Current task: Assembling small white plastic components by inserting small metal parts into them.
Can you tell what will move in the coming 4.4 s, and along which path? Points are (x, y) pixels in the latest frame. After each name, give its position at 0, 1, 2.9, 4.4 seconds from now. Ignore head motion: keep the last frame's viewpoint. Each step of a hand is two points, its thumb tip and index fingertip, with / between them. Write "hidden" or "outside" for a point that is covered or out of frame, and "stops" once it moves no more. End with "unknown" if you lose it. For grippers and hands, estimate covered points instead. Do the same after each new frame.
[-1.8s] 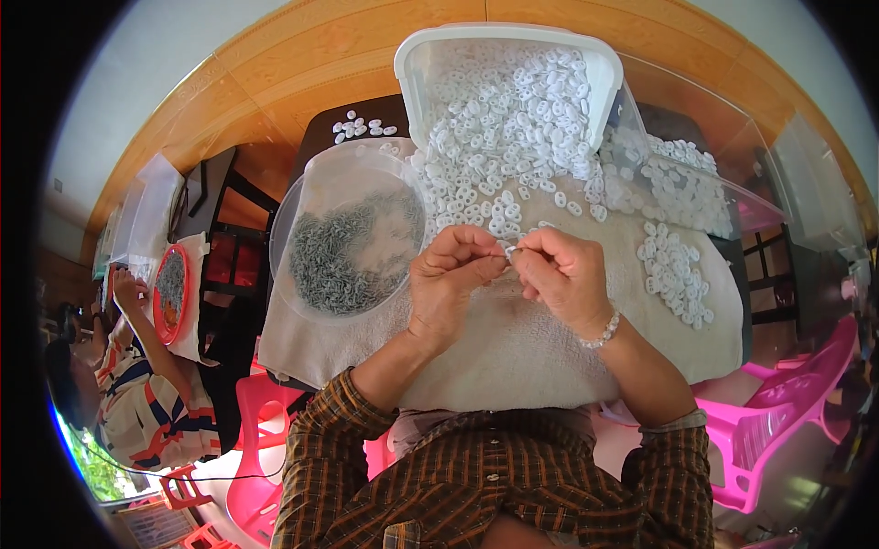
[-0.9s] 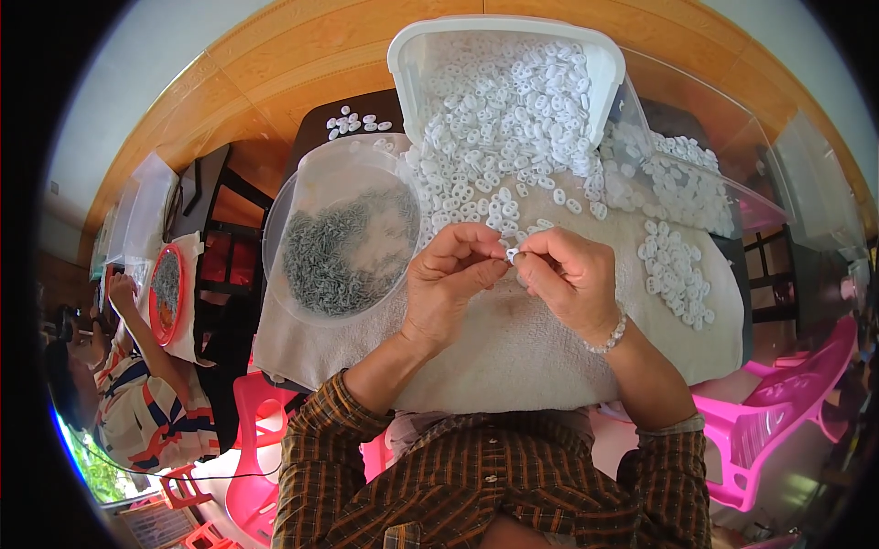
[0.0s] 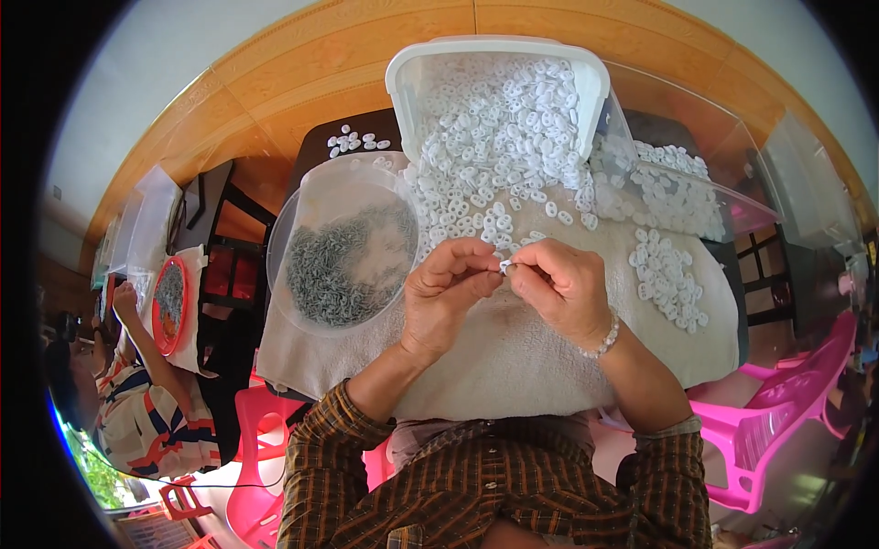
left hand: (492, 277)/(486, 250) (497, 275)/(496, 248) (489, 260)/(500, 258) (493, 265)/(505, 259)

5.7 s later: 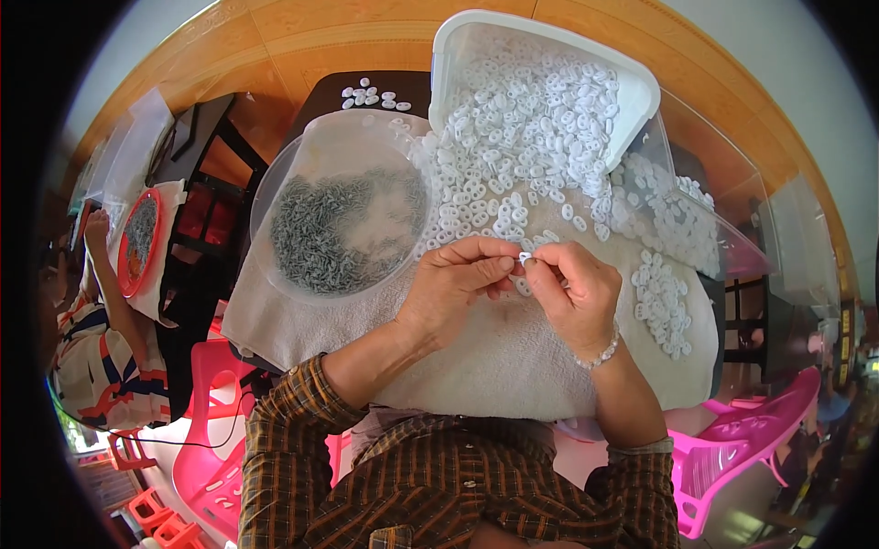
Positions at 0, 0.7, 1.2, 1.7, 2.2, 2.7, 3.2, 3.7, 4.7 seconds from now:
left hand: (503, 258)/(515, 251) (507, 261)/(516, 255) (508, 263)/(516, 250) (509, 265)/(514, 250) (508, 265)/(518, 234) (508, 267)/(517, 232) (505, 270)/(515, 235) (504, 272)/(503, 234) (506, 275)/(504, 236)

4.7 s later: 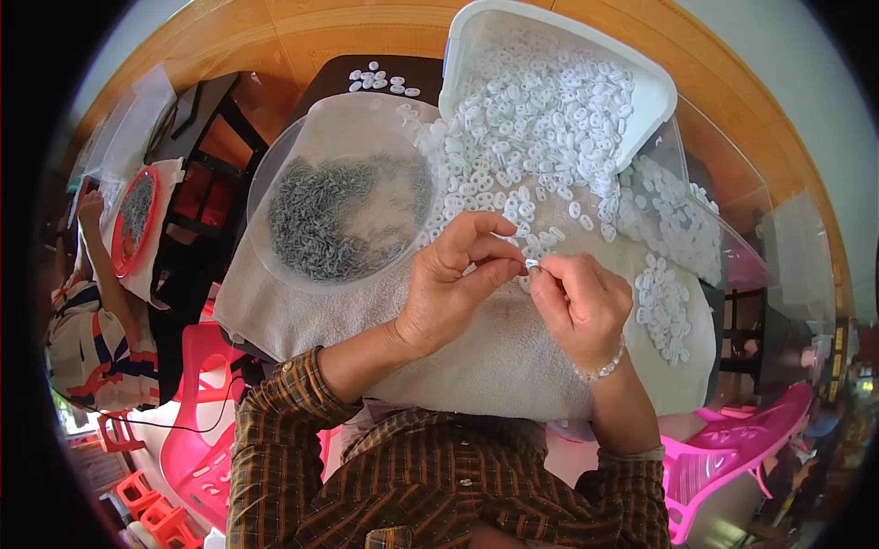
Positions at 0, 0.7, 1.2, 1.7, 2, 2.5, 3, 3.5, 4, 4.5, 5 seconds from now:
left hand: (511, 270)/(512, 230) (507, 270)/(505, 236) (509, 269)/(505, 237) (508, 273)/(504, 237) (514, 271)/(510, 234) (512, 275)/(515, 244) (514, 270)/(516, 240) (514, 267)/(514, 237) (513, 271)/(518, 246) stops

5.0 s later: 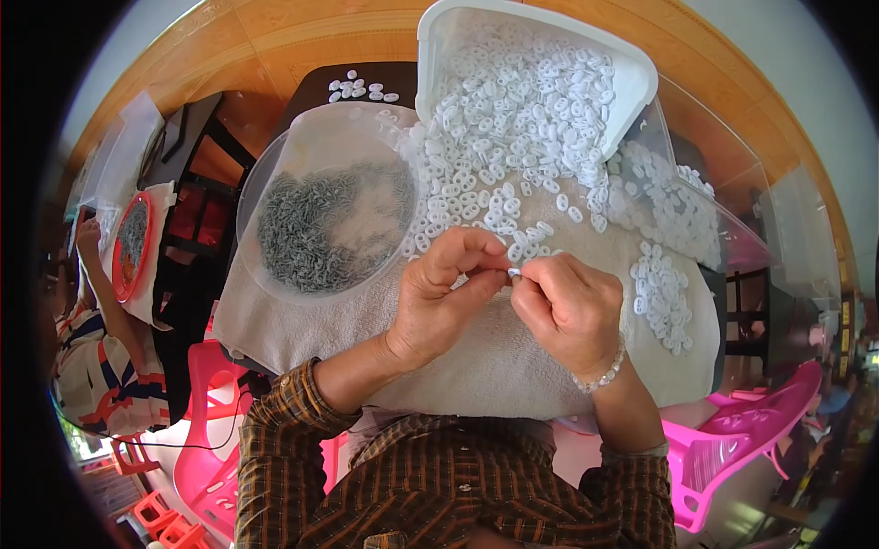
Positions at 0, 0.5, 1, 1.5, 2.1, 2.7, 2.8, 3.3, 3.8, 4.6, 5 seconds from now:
small white oval plastic piece: (514, 272) (524, 266) (519, 266) (542, 256) (532, 245) (541, 250) (545, 266) (537, 284) (535, 288) (532, 285) (531, 278)
tiny metal part: (514, 270) (516, 269) hidden hidden hidden hidden hidden (525, 283) stops
left hand: (498, 280)/(501, 246) (504, 274)/(506, 242) (498, 276)/(498, 245) (502, 267)/(508, 229) (490, 312)/(505, 308) (520, 276)/(526, 264) (518, 277)/(524, 262) (510, 277)/(517, 260) (511, 285)/(516, 260) (513, 286)/(515, 251) (508, 283)/(508, 247)
right hand: (533, 272)/(537, 276) (536, 266)/(545, 269) (533, 267)/(539, 270) (550, 260)/(551, 262) (545, 243)/(548, 248) (558, 254)/(551, 262) (560, 267)/(557, 274) (549, 286)/(558, 288) (547, 291)/(556, 292) (543, 286)/(552, 289) (541, 283)/(551, 286)

